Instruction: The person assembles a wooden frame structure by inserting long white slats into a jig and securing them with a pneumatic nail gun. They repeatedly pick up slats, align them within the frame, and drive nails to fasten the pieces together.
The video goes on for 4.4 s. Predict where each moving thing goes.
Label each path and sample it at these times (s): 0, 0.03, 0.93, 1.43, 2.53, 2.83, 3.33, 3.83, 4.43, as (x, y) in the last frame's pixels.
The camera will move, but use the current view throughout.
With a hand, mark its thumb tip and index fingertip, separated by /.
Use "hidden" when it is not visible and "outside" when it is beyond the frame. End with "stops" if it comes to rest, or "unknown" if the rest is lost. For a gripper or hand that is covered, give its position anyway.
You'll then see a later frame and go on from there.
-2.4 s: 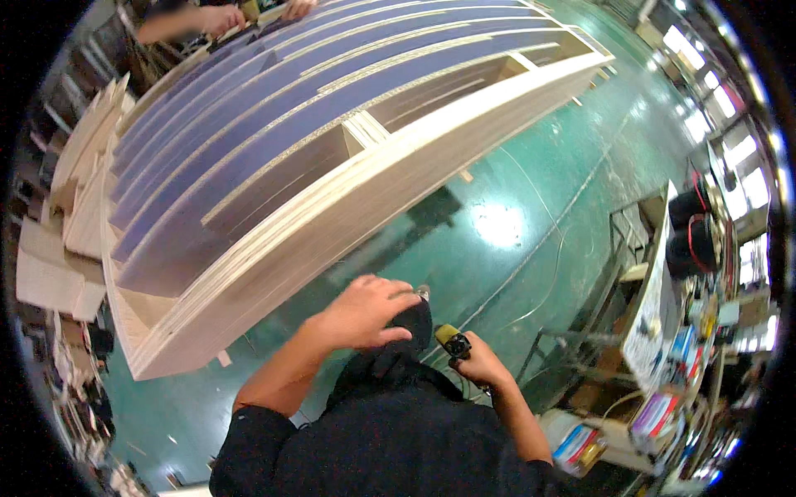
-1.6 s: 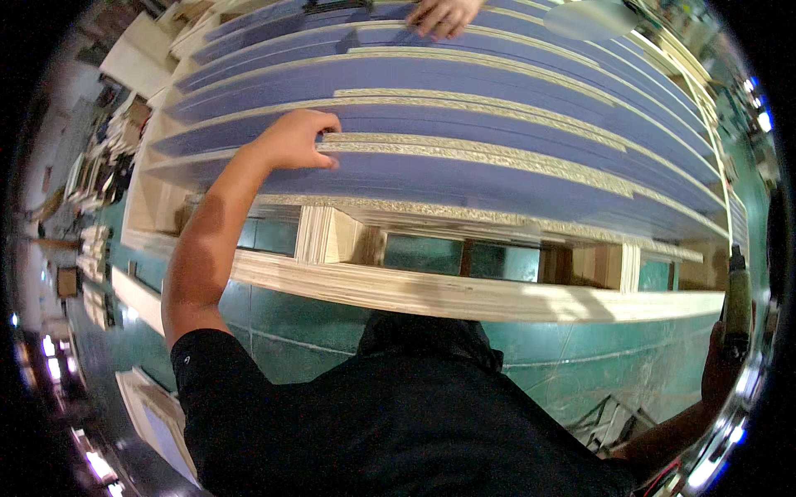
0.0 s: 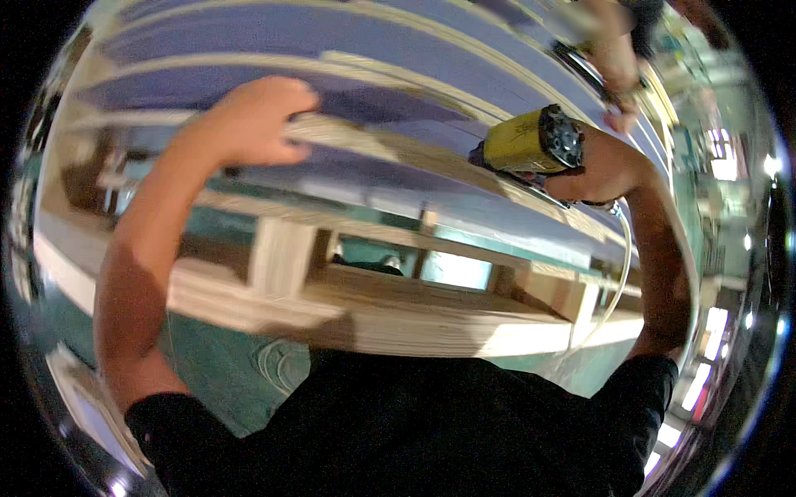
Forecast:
yellow and black pneumatic nail gun: (532, 147) (547, 159) (621, 210) (443, 48) (386, 21) (556, 99) (620, 167) (621, 167) (628, 120)
left hand: (292, 153)/(302, 115) (302, 156)/(314, 114) (493, 204)/(494, 167) (287, 86)/(291, 50) (320, 81)/(323, 51) (339, 94)/(343, 56) (461, 128)/(466, 97) (460, 130)/(466, 98) (563, 117)/(568, 87)
right hand: (542, 184)/(521, 144) (560, 197)/(544, 161) (626, 238)/(616, 216) (475, 95)/(453, 76) (422, 59)/(393, 46) (576, 142)/(561, 120) (627, 200)/(618, 181) (626, 199)/(617, 183) (632, 150)/(633, 148)

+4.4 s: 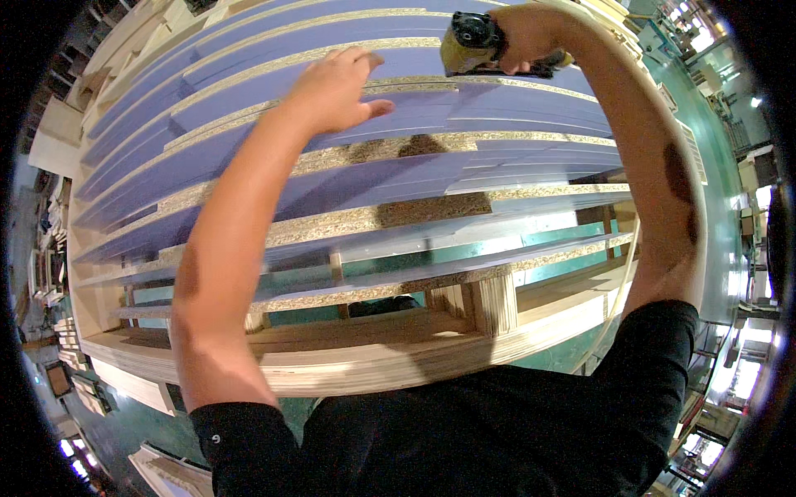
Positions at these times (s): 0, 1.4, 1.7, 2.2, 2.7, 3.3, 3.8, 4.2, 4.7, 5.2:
yellow and black pneumatic nail gun: (476, 45) (499, 106) (498, 108) (469, 40) (188, 106) (173, 112) (210, 112) (463, 464) outside outside
left hand: (383, 104)/(373, 69) (396, 104)/(393, 75) (397, 107)/(393, 77) (293, 118)/(295, 71) (194, 158)/(193, 134) (204, 155)/(198, 133) (205, 149)/(205, 129) (173, 150)/(174, 121) (289, 439)/(296, 429) (225, 400)/(225, 396)
right hand: (505, 76)/(508, 71) (525, 139)/(507, 119) (522, 144)/(505, 124) (499, 69)/(495, 56) (219, 110)/(217, 105) (192, 121)/(196, 115) (193, 175)/(219, 129) (457, 453)/(460, 448) outside (468, 482)/(476, 483)

